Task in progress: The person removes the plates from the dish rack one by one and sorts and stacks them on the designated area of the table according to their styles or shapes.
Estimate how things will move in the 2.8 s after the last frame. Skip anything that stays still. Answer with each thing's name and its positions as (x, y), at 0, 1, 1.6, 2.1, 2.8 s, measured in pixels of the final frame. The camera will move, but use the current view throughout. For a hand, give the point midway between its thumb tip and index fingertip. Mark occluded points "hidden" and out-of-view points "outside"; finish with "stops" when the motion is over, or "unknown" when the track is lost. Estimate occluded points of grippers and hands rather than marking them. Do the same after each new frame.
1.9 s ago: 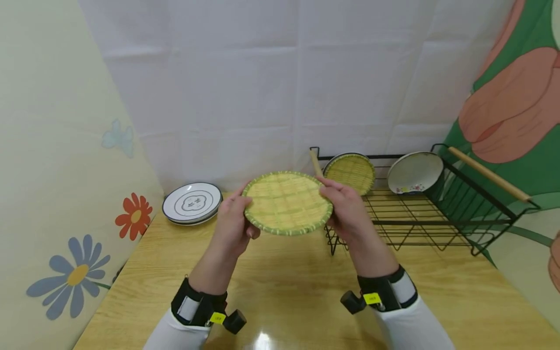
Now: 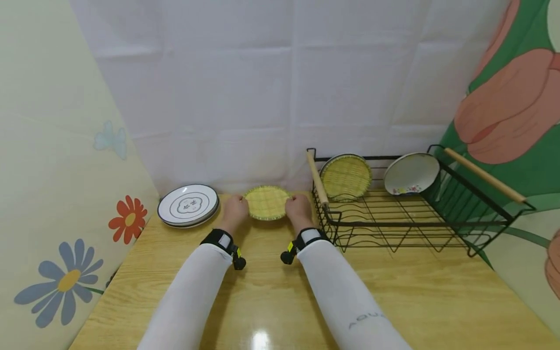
right hand: (302, 203) (302, 205) (297, 193) (267, 203) unknown

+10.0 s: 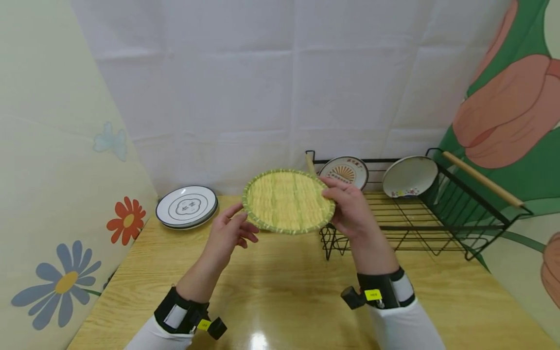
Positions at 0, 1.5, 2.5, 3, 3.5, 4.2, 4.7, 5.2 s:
yellow-green woven plate: (288, 200) (267, 209) (255, 183) (264, 195) (266, 208) stops
left hand: (260, 207) (240, 199) (236, 175) (248, 189) (253, 201) (254, 205) (254, 208) (249, 203)
right hand: (330, 184) (312, 189) (298, 172) (299, 192) (302, 203) (301, 204) (301, 204) (306, 198)

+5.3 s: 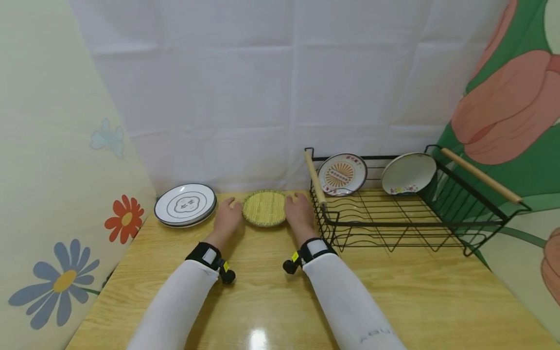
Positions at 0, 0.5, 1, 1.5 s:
right hand: (302, 195) (277, 212) (294, 204) unknown

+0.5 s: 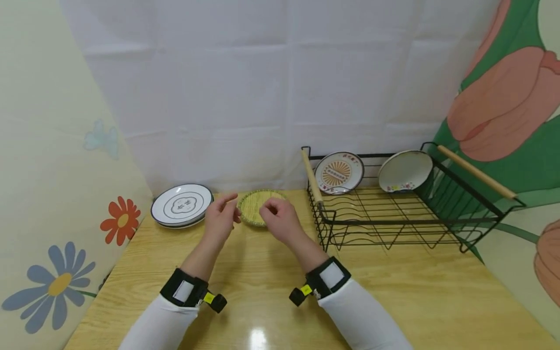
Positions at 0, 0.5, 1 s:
right hand: (274, 211) (290, 203) unknown

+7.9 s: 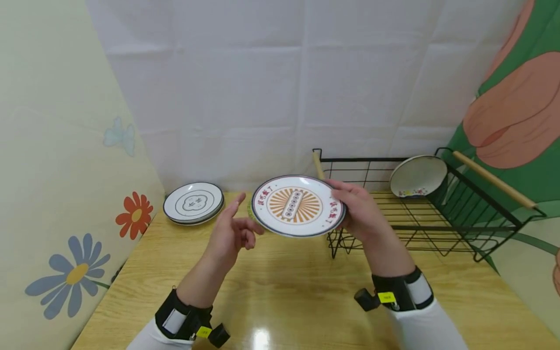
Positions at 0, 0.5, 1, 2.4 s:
white plate with orange sunburst: (297, 205) (286, 218) (283, 219) hidden
right hand: (338, 184) (326, 194) (323, 195) unknown

